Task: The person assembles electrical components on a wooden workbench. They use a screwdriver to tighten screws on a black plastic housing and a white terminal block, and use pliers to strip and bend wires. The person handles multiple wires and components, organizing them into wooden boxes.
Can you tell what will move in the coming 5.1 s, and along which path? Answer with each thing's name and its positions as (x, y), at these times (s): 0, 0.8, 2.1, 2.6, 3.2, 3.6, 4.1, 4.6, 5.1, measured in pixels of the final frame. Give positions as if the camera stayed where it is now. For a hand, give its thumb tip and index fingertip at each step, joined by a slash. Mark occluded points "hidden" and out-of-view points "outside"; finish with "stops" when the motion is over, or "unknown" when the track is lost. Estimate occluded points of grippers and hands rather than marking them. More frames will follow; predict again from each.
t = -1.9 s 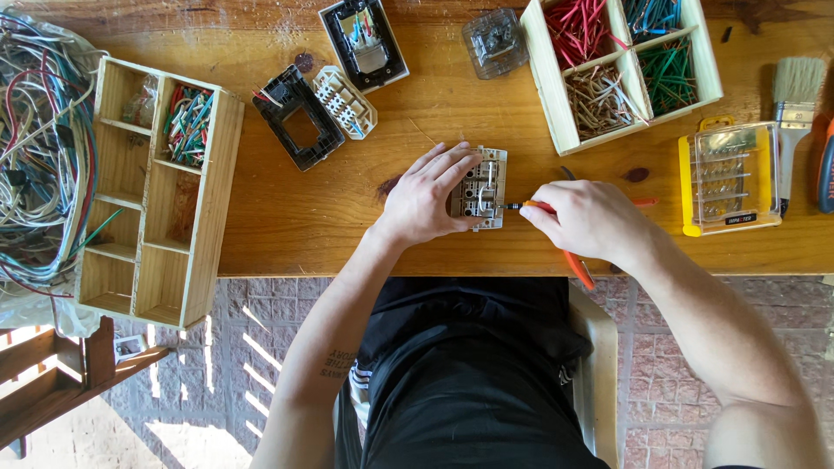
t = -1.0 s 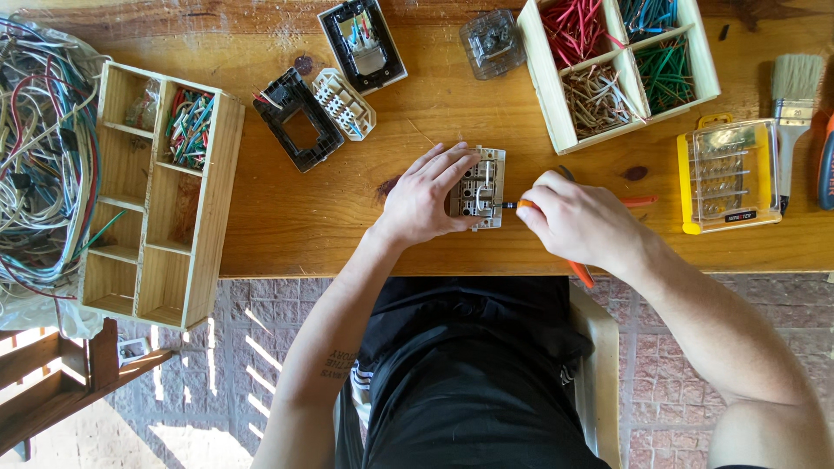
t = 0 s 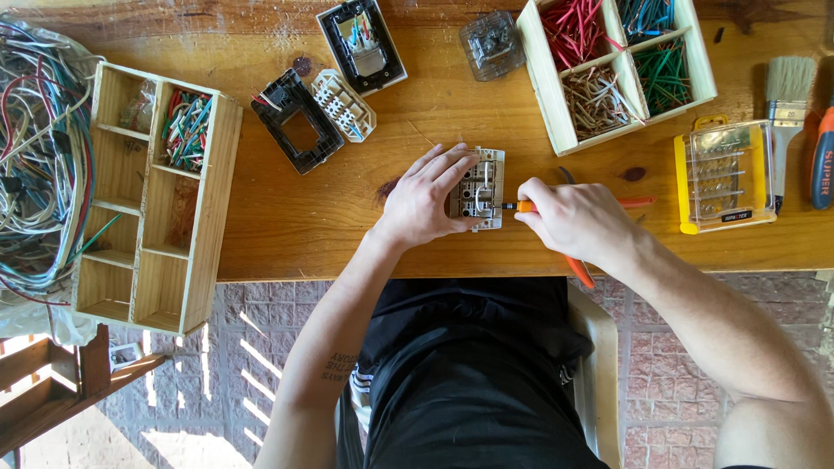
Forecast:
orange precision screwdriver: (532, 206) (528, 206) (513, 206) (510, 208) (507, 211) (521, 174) hidden hidden hidden
short white wires: (489, 175) (489, 175) (489, 175) (489, 175) (489, 175) (489, 175) (480, 166) (475, 162) (477, 207)
left hand: (478, 222)/(478, 157) (478, 223)/(477, 157) (477, 222)/(479, 157) (478, 222)/(478, 157) (478, 224)/(480, 159) (473, 212)/(462, 150) stops
right hand: (525, 217)/(526, 200) (516, 216)/(519, 201) (512, 211)/(517, 204) (505, 211)/(514, 208) (507, 210)/(512, 209) (516, 178)/(516, 168) (471, 186)/(481, 164) (481, 165)/(483, 169) (481, 189)/(481, 188)

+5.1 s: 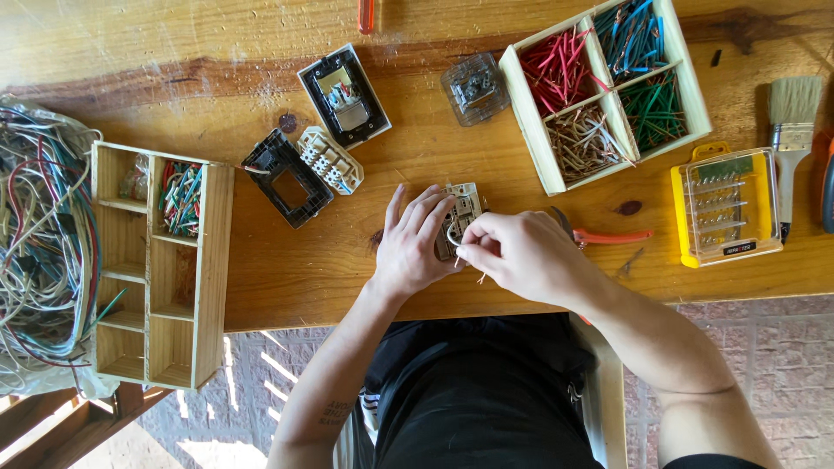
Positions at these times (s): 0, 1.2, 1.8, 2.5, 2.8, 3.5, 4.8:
white terminal block: (459, 219) (437, 172) (409, 109) stops
orange precision screwdriver: hidden (496, 245) (492, 233) (521, 231) (530, 235) (520, 243) (516, 242)
black switch housing with white rim: (344, 98) (344, 98) (338, 98) (435, 171) (466, 213) (469, 224) (466, 227)
short white wires: (467, 261) (593, 141) stops
left hand: (461, 254)/(454, 198) (446, 203)/(428, 152) (341, 113)/(317, 81) (432, 196)/(426, 170) (460, 228)/(460, 209) (467, 237)/(468, 216) (468, 241)/(467, 221)
right hand: (466, 251)/(468, 247) (524, 234)/(526, 219) (484, 257)/(508, 243) (518, 240)/(515, 226) (531, 246)/(532, 228) (520, 249)/(521, 242) (508, 247)/(513, 235)

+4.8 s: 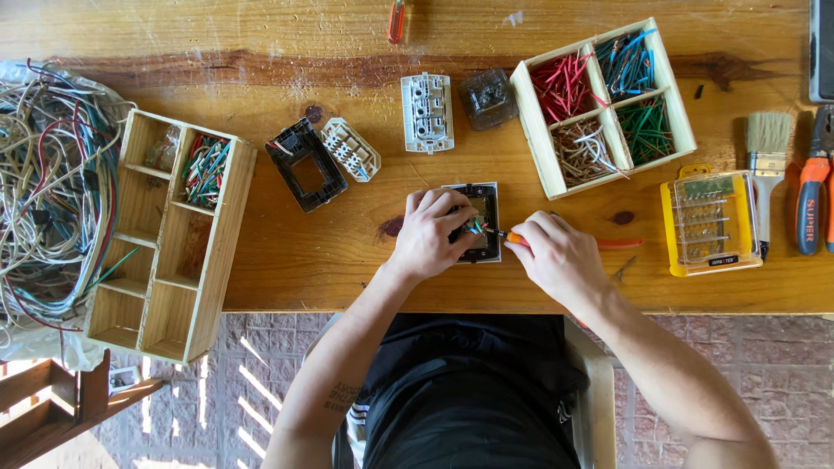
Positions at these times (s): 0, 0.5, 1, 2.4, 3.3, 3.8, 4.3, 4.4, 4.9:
orange precision screwdriver: (519, 238) (513, 237) (506, 233) (535, 218) (553, 201) (518, 229) (515, 225) stops
short red wire: hidden hidden (477, 222) (498, 209) hidden hidden hidden hidden hidden
right hand: (511, 244)/(516, 232) (506, 243)/(509, 230) (507, 240)/(511, 232) (505, 202)/(506, 203) (531, 201)/(526, 185) (509, 234)/(505, 224) (509, 234)/(515, 223) stops

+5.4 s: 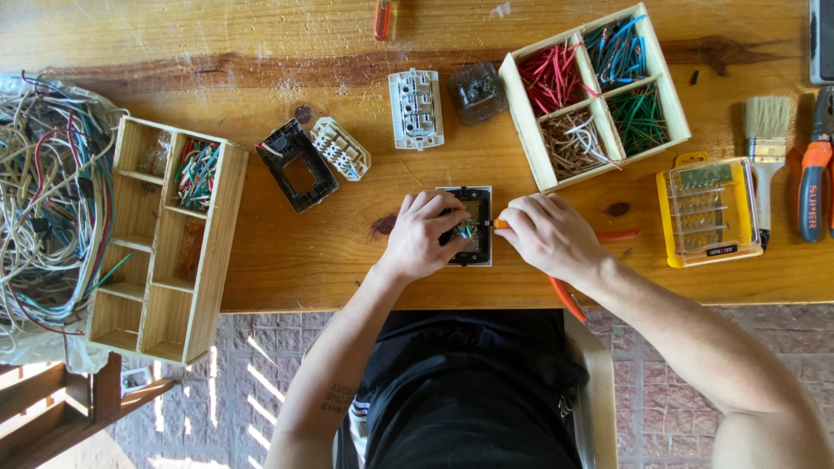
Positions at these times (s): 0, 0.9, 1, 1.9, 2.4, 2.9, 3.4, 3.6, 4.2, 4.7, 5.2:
orange precision screwdriver: (503, 224) (506, 222) (507, 221) (504, 236) (655, 129) (546, 226) (532, 243) (526, 256) (502, 245) stops
short green wire: (467, 228) (467, 228) (467, 228) (470, 232) (635, 102) (636, 143) stops
left hand: (464, 236)/(465, 218) (467, 237)/(466, 218) (468, 237)/(466, 219) (468, 237)/(466, 220) (474, 240)/(468, 218) (469, 236)/(469, 217) (448, 251)/(438, 209) (441, 258)/(440, 228) (457, 253)/(445, 213) stops
right hand: (502, 229)/(506, 216) (498, 231)/(506, 222) (506, 232)/(507, 219) (478, 236)/(468, 223) (621, 121)/(639, 112) (541, 229)/(539, 215) (526, 249)/(528, 236) (515, 262)/(515, 246) (501, 254)/(505, 245) (495, 253)/(502, 246) (496, 249)/(503, 239)

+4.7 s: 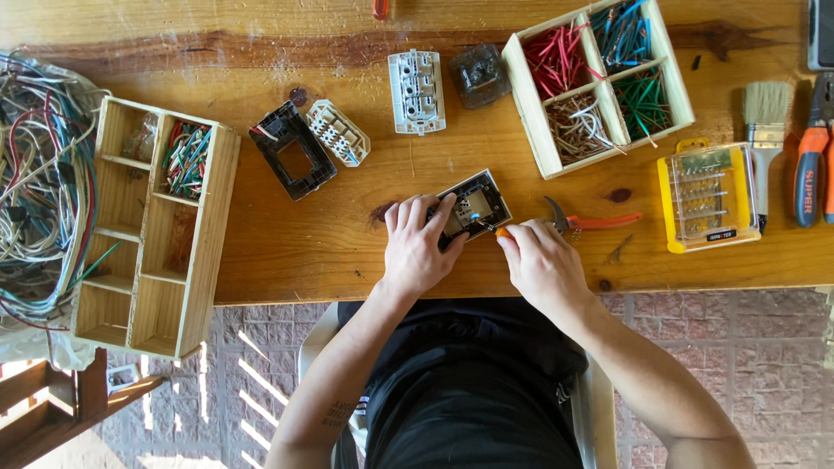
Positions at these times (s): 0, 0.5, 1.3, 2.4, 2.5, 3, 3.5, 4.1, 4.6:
orange precision screwdriver: (503, 233) (506, 231) (503, 235) (501, 237) (513, 252) (510, 205) (543, 191) (543, 191) hidden
black switch housing with white rim: (469, 210) (470, 208) (468, 210) (469, 211) (469, 212) (473, 219) (477, 215) (461, 197) (426, 185)
short blue wire: (474, 216) (474, 216) (474, 216) (474, 216) (474, 216) (474, 216) (569, 144) (630, 10) (630, 10)
left hand: (463, 236)/(452, 197) (465, 236)/(451, 197) (463, 237)/(452, 198) (463, 239)/(454, 195) (463, 239)/(453, 195) (463, 248)/(459, 205) (468, 246)/(461, 202) (433, 215)/(433, 192) (358, 214)/(353, 190)
right hand: (500, 239)/(507, 232) (501, 236)/(509, 225) (496, 239)/(501, 228) (496, 243)/(495, 229) (507, 260)/(503, 246) (502, 217)/(498, 195) (574, 129)/(579, 131) (487, 205)/(463, 194) (443, 192)/(425, 186)

